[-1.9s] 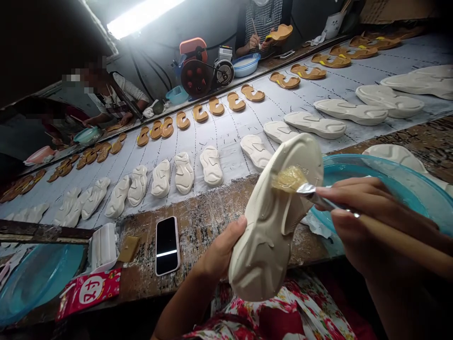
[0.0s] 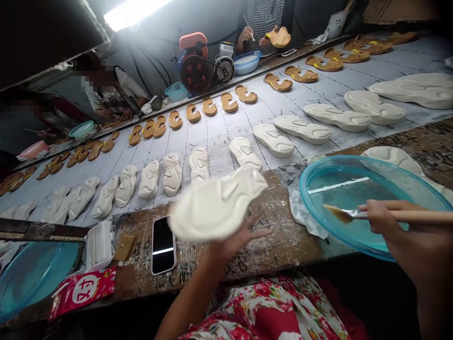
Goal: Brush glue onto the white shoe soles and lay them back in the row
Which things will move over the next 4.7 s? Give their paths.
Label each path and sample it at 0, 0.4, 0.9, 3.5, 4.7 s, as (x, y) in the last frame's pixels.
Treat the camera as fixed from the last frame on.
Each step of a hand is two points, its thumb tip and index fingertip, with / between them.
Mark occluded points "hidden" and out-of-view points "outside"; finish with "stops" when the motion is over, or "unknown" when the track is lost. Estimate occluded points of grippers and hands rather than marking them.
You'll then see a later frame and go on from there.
wooden-handled glue brush: (360, 214) (357, 219) (276, 238) (279, 249) (356, 222)
white shoe sole: (218, 205) (245, 213) (266, 206) (213, 189) (191, 168)
white shoe sole: (273, 140) (273, 140) (273, 140) (273, 140) (245, 146)
left hand: (226, 203)/(248, 192) (232, 198)/(261, 199) (249, 191)/(284, 194) (195, 180)/(215, 173) (256, 156)/(240, 147)
right hand: (355, 206)/(360, 209) (351, 210)/(351, 215) (297, 254)/(286, 250) (293, 255)/(286, 256) (364, 216)/(355, 219)

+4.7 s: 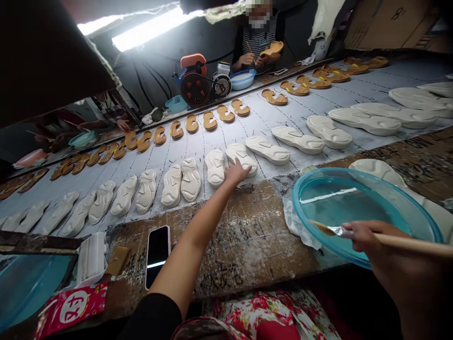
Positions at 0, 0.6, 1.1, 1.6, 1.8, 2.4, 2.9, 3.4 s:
wooden-handled glue brush: (344, 232) (346, 232) (309, 213) (308, 232) (293, 244) (262, 287) (288, 214) (289, 257)
white shoe sole: (241, 158) (242, 176) (277, 229) (266, 223) (266, 209) (251, 203) (263, 225) (254, 219)
left hand: (251, 167)/(236, 158) (243, 186)/(247, 177) (248, 226)/(269, 243) (252, 240)/(269, 251) (250, 241)/(263, 242) (241, 214)/(259, 221) (238, 230)/(262, 248) (228, 216)/(259, 226)
right hand: (350, 227)/(344, 230) (343, 217)/(346, 228) (330, 232)/(319, 220) (321, 262)/(307, 254) (311, 261)/(299, 261) (283, 307)/(269, 300) (308, 240)/(292, 227) (317, 275)/(300, 269)

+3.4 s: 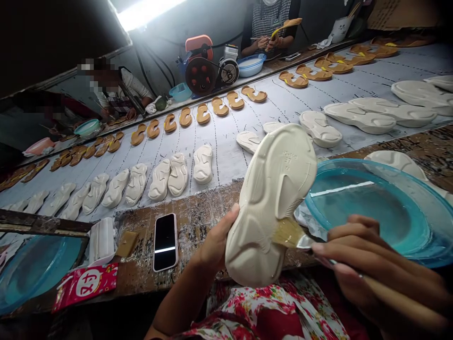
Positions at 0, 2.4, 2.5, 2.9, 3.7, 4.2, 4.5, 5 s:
wooden-handled glue brush: (307, 244) (328, 248) (328, 248) (285, 255) (275, 264) (297, 261) (295, 265) (292, 271)
white shoe sole: (270, 205) (266, 217) (268, 217) (274, 216) (235, 184) (254, 207) (255, 207) (246, 202)
left hand: (241, 203)/(273, 213) (252, 208)/(274, 220) (252, 206)/(275, 219) (253, 203)/(286, 213) (240, 193)/(232, 171) (244, 189)/(276, 183) (241, 185)/(276, 182) (225, 186)/(259, 180)

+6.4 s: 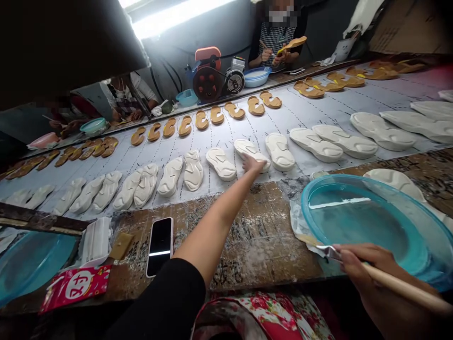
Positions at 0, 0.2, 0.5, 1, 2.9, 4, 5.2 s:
wooden-handled glue brush: (328, 251) (358, 243) (345, 232) (328, 232) (292, 244) (303, 291) (344, 245)
white shoe sole: (251, 154) (251, 156) (252, 186) (272, 227) (283, 234) (248, 208) (248, 209)
left hand: (258, 153)/(246, 152) (252, 154)/(248, 154) (244, 193)/(254, 183) (252, 216)/(275, 229) (248, 224)/(277, 246) (226, 199)/(256, 195) (227, 199)/(256, 204)
right hand: (342, 255)/(339, 252) (366, 236)/(366, 240) (336, 220)/(342, 229) (354, 240)/(344, 234) (323, 265)/(308, 258) (321, 306)/(308, 279) (369, 241)/(362, 241)

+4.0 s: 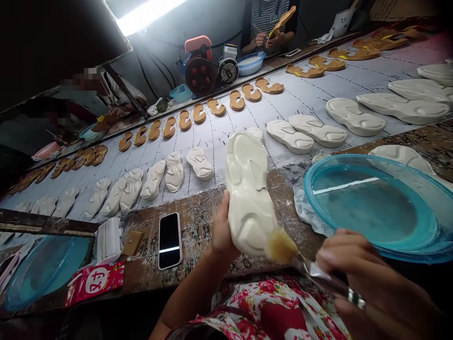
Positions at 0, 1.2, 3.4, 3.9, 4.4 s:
wooden-handled glue brush: (309, 267) (349, 222) (282, 255) (296, 255) (290, 231)
white shoe sole: (250, 193) (249, 195) (250, 185) (251, 203) (251, 198)
left hand: (228, 189)/(258, 183) (229, 189)/(259, 191) (247, 189)/(259, 186) (242, 183)/(273, 184) (225, 186)/(267, 179)
right hand: (327, 279)/(313, 255) (374, 216)/(367, 217) (298, 273)/(286, 270) (317, 276)/(305, 271) (313, 252)/(304, 245)

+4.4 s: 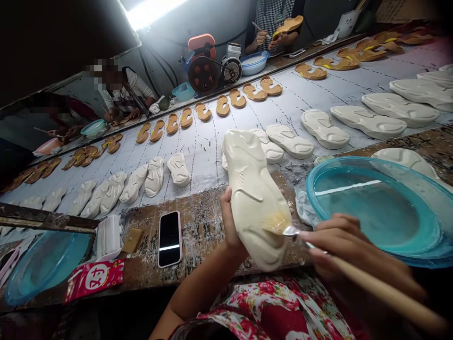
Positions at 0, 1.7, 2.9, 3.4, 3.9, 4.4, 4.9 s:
wooden-handled glue brush: (293, 232) (359, 215) (345, 208) (301, 247) (288, 248) (277, 249) (295, 246)
white shoe sole: (255, 198) (175, 174) stops
white shoe sole: (268, 146) hidden (292, 219) (281, 212) (268, 208) (261, 210) (255, 207)
right hand: (317, 254)/(308, 247) (347, 203)/(351, 213) (377, 228)/(363, 220) (326, 268)/(310, 261) unknown

